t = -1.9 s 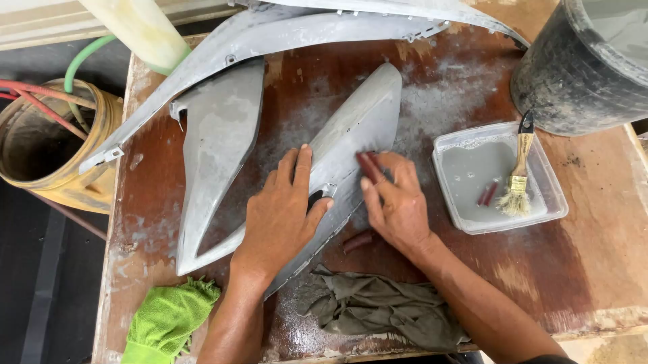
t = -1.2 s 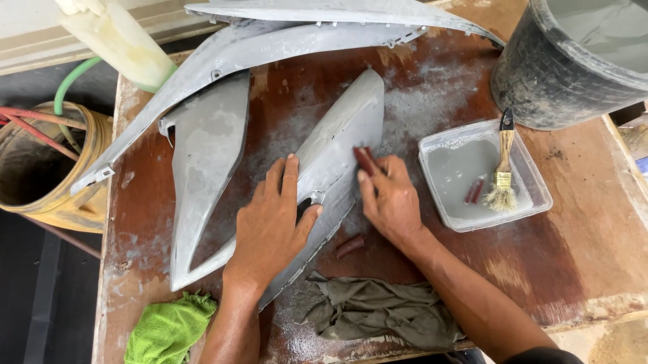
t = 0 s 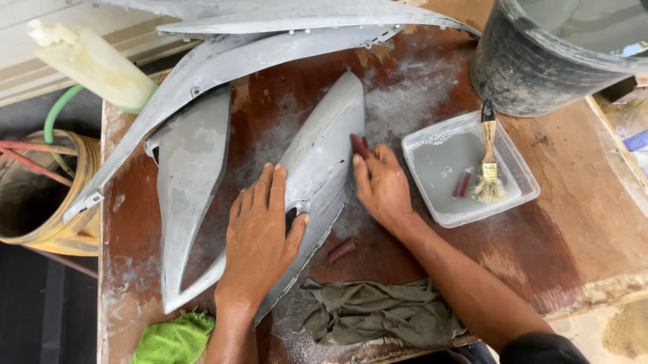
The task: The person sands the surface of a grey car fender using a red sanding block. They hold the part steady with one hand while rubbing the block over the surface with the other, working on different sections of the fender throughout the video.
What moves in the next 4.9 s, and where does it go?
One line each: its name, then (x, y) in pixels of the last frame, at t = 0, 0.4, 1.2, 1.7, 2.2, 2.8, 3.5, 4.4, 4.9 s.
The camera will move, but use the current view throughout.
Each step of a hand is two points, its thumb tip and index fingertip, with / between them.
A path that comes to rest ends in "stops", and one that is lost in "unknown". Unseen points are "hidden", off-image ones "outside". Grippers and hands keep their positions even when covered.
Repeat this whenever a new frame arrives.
red sanding block: (359, 148) (362, 143) (347, 160) (350, 143) (334, 153) (333, 147) (348, 144) (340, 154) (340, 159)
left hand: (303, 217)/(279, 169) (302, 204)/(279, 175) (313, 206)/(283, 166) stops
right hand: (356, 160)/(362, 170) (359, 155)/(364, 174) (348, 172)/(347, 176) (352, 158)/(348, 154) (337, 166)/(334, 167) (337, 160)/(335, 162) (350, 158)/(348, 166) (342, 168)/(336, 158) (342, 176)/(336, 163)

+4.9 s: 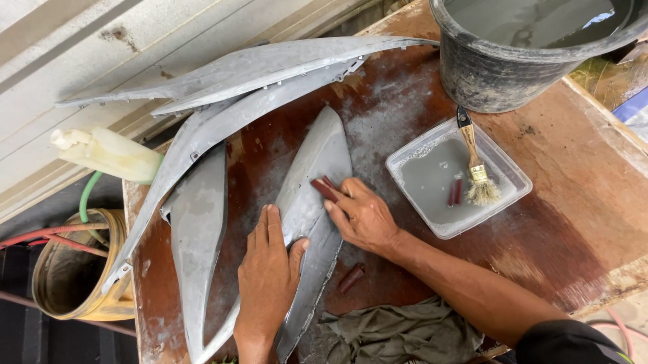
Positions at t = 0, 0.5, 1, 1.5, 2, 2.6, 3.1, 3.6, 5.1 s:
red sanding block: (325, 189) (342, 167) (321, 200) (314, 211) (306, 227) (310, 224) (309, 231) (305, 233) (309, 207)
right hand: (330, 204)/(323, 193) (345, 181)/(347, 187) (329, 208)/(315, 194) (323, 221)/(310, 210) (323, 237)/(302, 229) (321, 231)/(310, 226) (320, 239)/(312, 235) (316, 236)/(304, 234) (318, 218)/(307, 204)

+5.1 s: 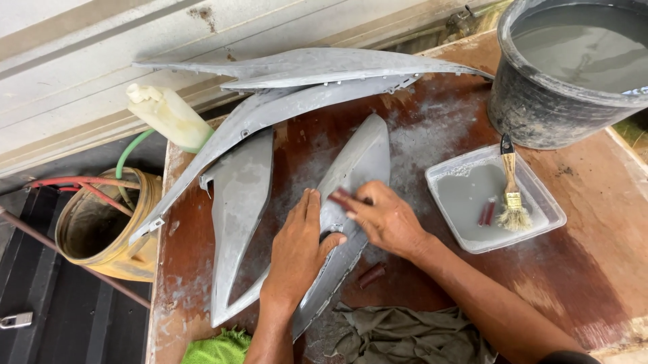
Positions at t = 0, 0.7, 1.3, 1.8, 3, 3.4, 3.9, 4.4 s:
red sanding block: (343, 200) (360, 181) (340, 197) (347, 187) (345, 190) (349, 195) (358, 178) (356, 181)
right hand: (351, 213)/(343, 197) (363, 196)/(357, 188) (348, 209)/(337, 197) (355, 196)/(341, 184) (351, 199)/(338, 187) (354, 204)/(341, 187) (360, 192)/(359, 188) (358, 196)/(355, 188)

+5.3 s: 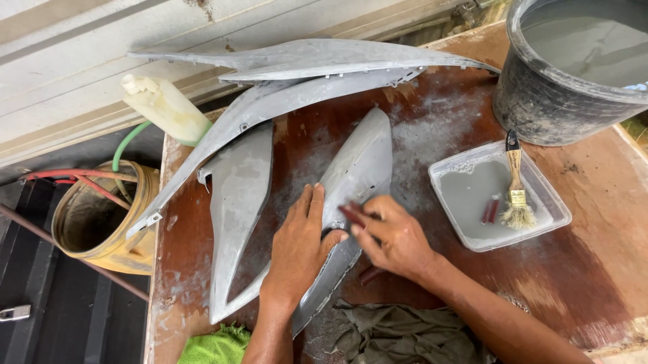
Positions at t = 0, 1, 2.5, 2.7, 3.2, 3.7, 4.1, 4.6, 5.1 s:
red sanding block: (353, 214) (368, 193) (377, 184) (384, 180) (358, 201) (341, 216) (360, 191) (358, 186) (372, 168)
grey V-shaped fender panel: (330, 220) (330, 219) (330, 225) (322, 228) (316, 230) (322, 226) (324, 221) stops
left hand: (349, 233)/(315, 189) (341, 235)/(323, 183) (347, 239)/(316, 186) (337, 251)/(308, 194) (340, 241)/(301, 201) (337, 233)/(315, 193) stops
right hand: (359, 224)/(351, 218) (369, 208)/(365, 195) (376, 195)/(373, 202) (384, 192)/(377, 185) (363, 216)/(355, 196) (349, 239)/(339, 213) (363, 210)/(361, 181) (360, 205)/(358, 177) (371, 186)/(369, 163)

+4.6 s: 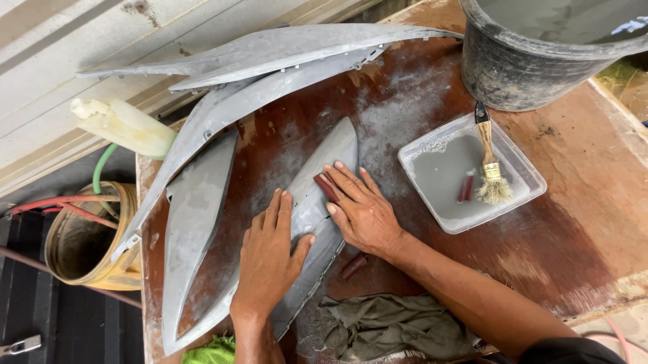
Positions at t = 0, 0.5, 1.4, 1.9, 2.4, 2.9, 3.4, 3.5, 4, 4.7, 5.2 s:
red sanding block: (326, 187) (339, 166) (350, 161) (356, 151) (358, 190) (356, 179) (356, 180) (355, 188) (355, 184) (357, 175) (353, 180)
right hand: (331, 206)/(325, 178) (340, 185)/(337, 160) (347, 179)/(348, 166) (351, 167)/(356, 178) (353, 207)/(360, 206) (359, 207)/(356, 187) (361, 210)/(358, 184) (359, 219)/(357, 193) (364, 212)/(356, 181) (370, 203)/(359, 180) (370, 205)/(351, 170)

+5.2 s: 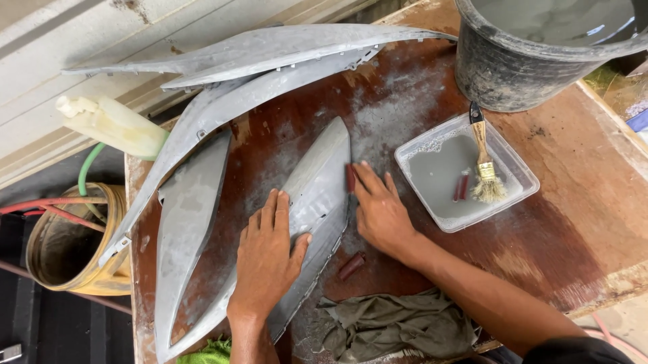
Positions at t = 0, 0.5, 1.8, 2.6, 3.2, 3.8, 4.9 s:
red sanding block: (350, 178) (348, 191) (347, 201) (346, 190) (346, 166) (344, 161) (345, 154)
right hand: (368, 203)/(349, 168) (356, 224)/(349, 182) (350, 233)/(348, 192) (357, 222)/(350, 181) (360, 193)/(349, 156) (361, 189)/(347, 149) (359, 181)/(347, 144)

